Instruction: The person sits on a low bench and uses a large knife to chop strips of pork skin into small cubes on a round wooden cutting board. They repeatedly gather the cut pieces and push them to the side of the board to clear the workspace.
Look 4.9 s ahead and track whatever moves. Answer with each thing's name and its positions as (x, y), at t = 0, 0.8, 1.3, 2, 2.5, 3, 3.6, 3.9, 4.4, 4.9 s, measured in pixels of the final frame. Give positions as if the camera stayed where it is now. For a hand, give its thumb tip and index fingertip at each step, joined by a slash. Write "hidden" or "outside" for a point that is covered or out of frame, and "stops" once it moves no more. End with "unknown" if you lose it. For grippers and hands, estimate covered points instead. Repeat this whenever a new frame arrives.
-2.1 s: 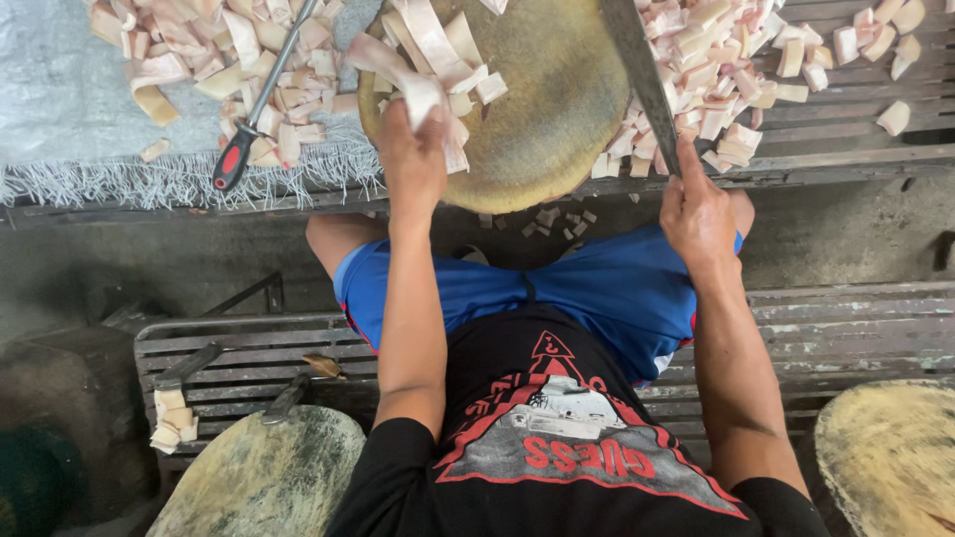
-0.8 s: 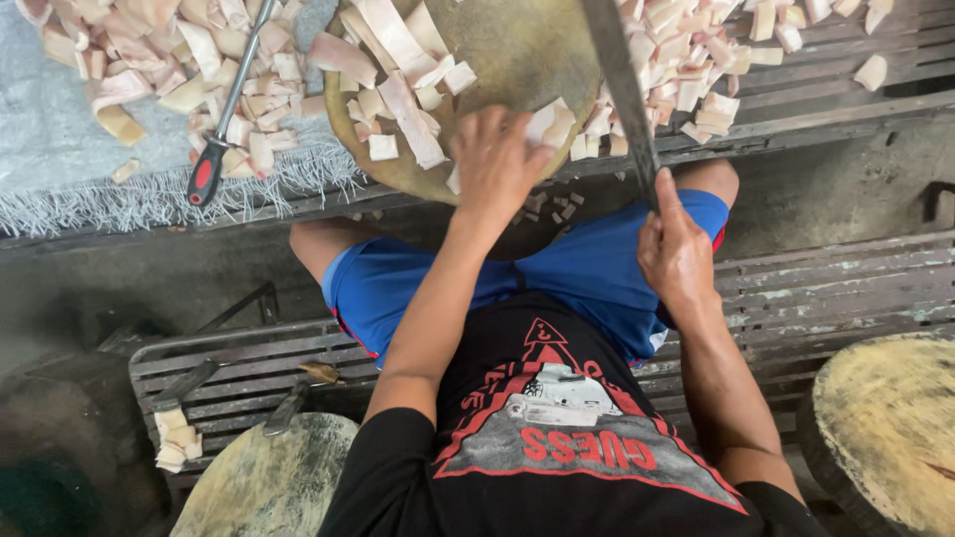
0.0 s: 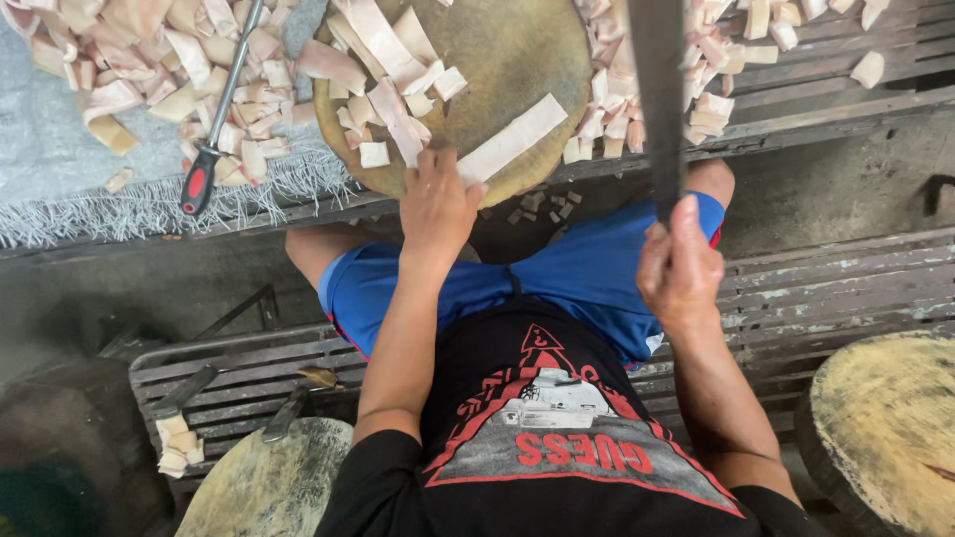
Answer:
large knife: (662, 119) (616, 97) (621, 108) (543, 137) (562, 133) (546, 146) (608, 75) (614, 100) (573, 118) (550, 132)
pink pork skin strip: (397, 122) (397, 122) (397, 122) (397, 122) (397, 122) (372, 119) (338, 96) (518, 136) (526, 141) (518, 142)
left hand: (478, 192)/(452, 157) (489, 159)/(482, 146) (487, 179)/(476, 155) (499, 165)/(494, 149) (503, 167)/(494, 153) (412, 155)/(379, 120) (347, 104)/(342, 84) (488, 161)/(499, 134) (497, 182)/(500, 149) (482, 174)/(496, 155)
right hand: (663, 226)/(694, 191) (649, 232)/(663, 192) (649, 232)/(665, 196) (611, 249)/(606, 203) (617, 258)/(622, 217) (607, 264)/(609, 224) (648, 177)/(652, 132) (644, 206)/(660, 159) (622, 248)/(625, 196) (616, 247)/(612, 201)

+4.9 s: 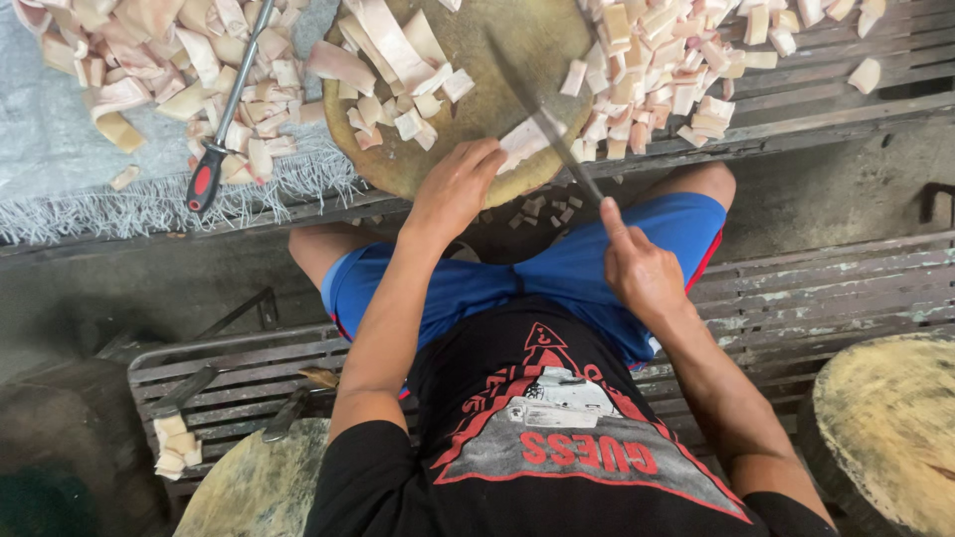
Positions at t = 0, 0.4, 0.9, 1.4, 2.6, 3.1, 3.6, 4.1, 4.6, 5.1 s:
large knife: (552, 134) (554, 135) (542, 152) (561, 174) (617, 90) (610, 86) (614, 88) (625, 114) (600, 108) (624, 115)
long flat pork skin strip: (392, 42) (392, 42) (392, 42) (382, 38) (364, 50) (290, 35) stops
wide curved pork skin strip: (342, 66) (342, 66) (342, 66) (342, 66) hidden (345, 80) (364, 41) (537, 132) (526, 146) (527, 141)
left hand: (486, 175)/(499, 157) (494, 174)/(510, 155) (495, 171)/(503, 157) (398, 63)/(360, 48) (342, 48)/(354, 45) (379, 91)/(362, 82) (382, 43)/(373, 19) (499, 168)/(514, 140) (475, 172)/(491, 159) (476, 161)/(499, 148)
right hand: (618, 247)/(613, 202) (613, 254)/(613, 204) (604, 263)/(600, 217) (629, 253)/(626, 216) (652, 178)/(657, 131) (647, 178)/(656, 132) (652, 179)/(657, 134) (655, 214)/(673, 166) (654, 235)/(658, 191) (645, 238)/(662, 197)

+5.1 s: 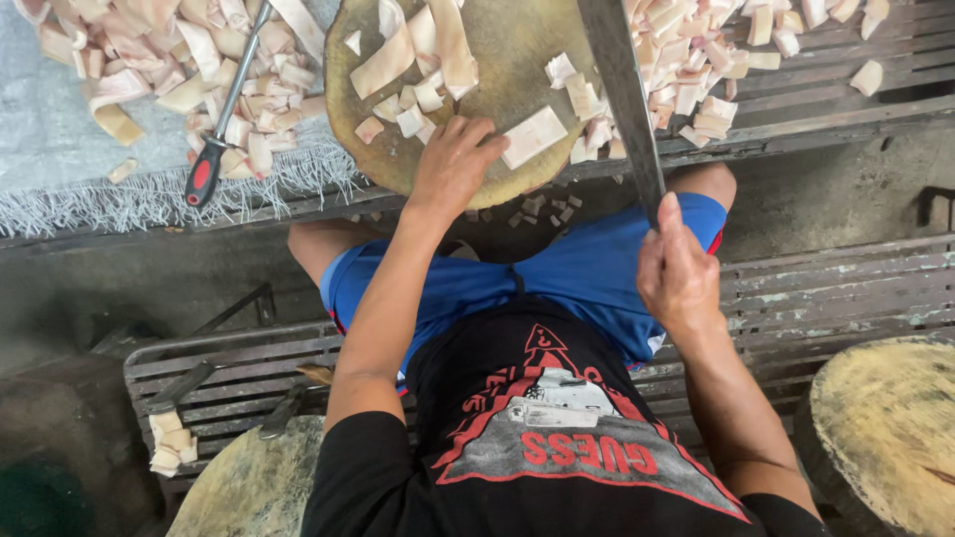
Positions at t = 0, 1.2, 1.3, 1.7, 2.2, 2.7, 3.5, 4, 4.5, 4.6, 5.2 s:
large knife: (630, 112) (579, 128) (584, 136) (588, 112) (623, 98) (687, 106) (654, 111) (584, 126) (543, 137) (562, 128) (542, 147)
wide curved pork skin strip: (531, 137) (510, 145) (510, 145) hidden hidden hidden hidden hidden hidden hidden hidden
long cream pork skin strip: (454, 45) (454, 45) (454, 45) (423, 31) (531, 81) (524, 135) (536, 131) (524, 138) (515, 138) (513, 140) (520, 136)
left hand: (479, 157)/(503, 144) (470, 96)/(435, 54) (475, 98)/(439, 49) (416, 48)/(407, 37) (482, 109)/(476, 83) (477, 157)/(477, 143) (499, 154)/(498, 136) (498, 148)/(494, 130) (501, 140)/(494, 130) (504, 141)/(495, 131) (390, 90)/(374, 48)
right hand: (648, 236)/(667, 195) (625, 246)/(633, 199) (629, 260)/(635, 216) (643, 230)/(647, 184) (656, 204)/(666, 160) (673, 219)/(713, 192) (662, 225)/(688, 189) (627, 238)/(634, 198) (613, 254)/(608, 209) (624, 252)/(627, 210) (619, 266)/(618, 226)

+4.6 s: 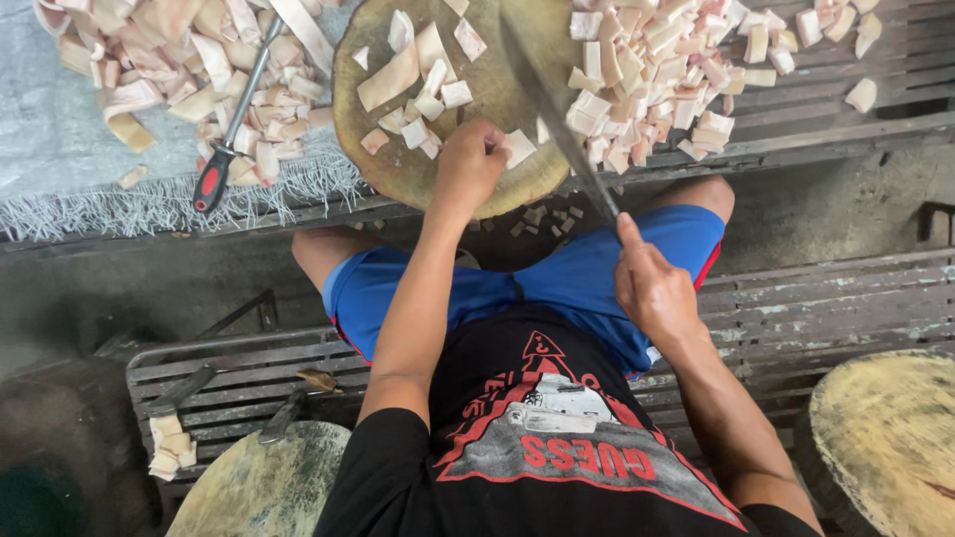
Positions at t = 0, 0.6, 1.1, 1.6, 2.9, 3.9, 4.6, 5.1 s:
large knife: (564, 137) (545, 156) (629, 87) (667, 106) (592, 120) (574, 145) (612, 96) (614, 104)
tan pork skin strip: (388, 79) (399, 74) (475, 74) (538, 124) (518, 145) (503, 156) hidden hidden
short pork skin piece: (433, 48) (433, 48) (433, 48) (433, 48) (433, 48) (433, 48) (418, 60) (547, 140)
left hand: (507, 149)/(499, 139) (397, 97)/(381, 56) (479, 97)/(477, 67) (489, 174)/(507, 158) (488, 171)/(499, 155) (415, 102)/(409, 76) (433, 78)/(410, 54) (538, 170)/(539, 145)
right hand: (625, 260)/(627, 218) (619, 274)/(619, 234) (665, 192)/(667, 152) (675, 218)/(700, 177) (646, 243)/(653, 202) (631, 262)/(636, 221) (650, 197)/(656, 152) (649, 218)/(660, 175)

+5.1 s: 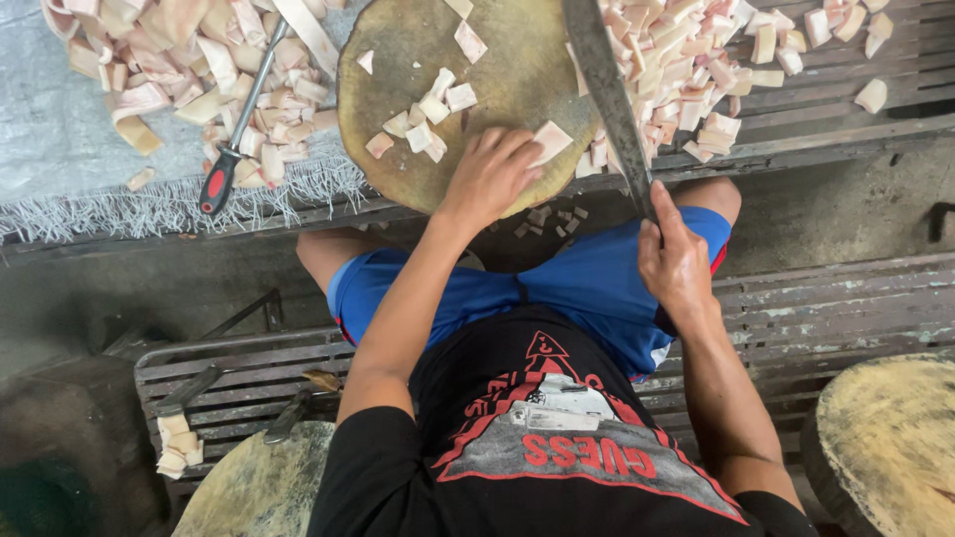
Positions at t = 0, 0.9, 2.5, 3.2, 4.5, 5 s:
large knife: (615, 107) (545, 156) (726, 31) outside (874, 74) (874, 74)
short pork skin piece: (548, 143) (528, 153) hidden hidden hidden hidden
left hand: (539, 174)/(540, 148) (494, 160)/(498, 162) unknown
right hand: (650, 222)/(661, 179) (617, 264)/(615, 221) (714, 99)/(729, 45) (689, 53)/outside unknown

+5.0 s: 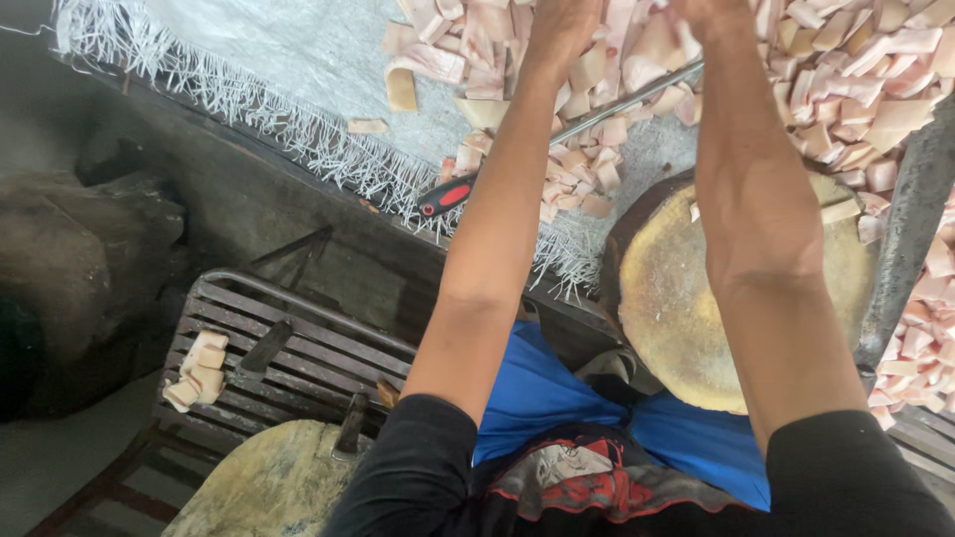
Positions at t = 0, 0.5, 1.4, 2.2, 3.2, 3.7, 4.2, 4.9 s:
large knife: (907, 239) (907, 239) (738, 156) (713, 237) (674, 230) (626, 236) (605, 228) (647, 249)
bunch of pork skin strips: (642, 22) (619, 65) (568, 203) (495, 248) stops
narrow white pork skin strip: hidden hidden (589, 222) (521, 235) (521, 235) (521, 235) (521, 235) (517, 220)
left hand: outside (603, 58)/(607, 20) (518, 172)/(518, 129) (563, 211)/(565, 168) (550, 189)/(551, 169) (546, 193)/(551, 180) (546, 191)/(546, 183) (497, 199)/(488, 161)

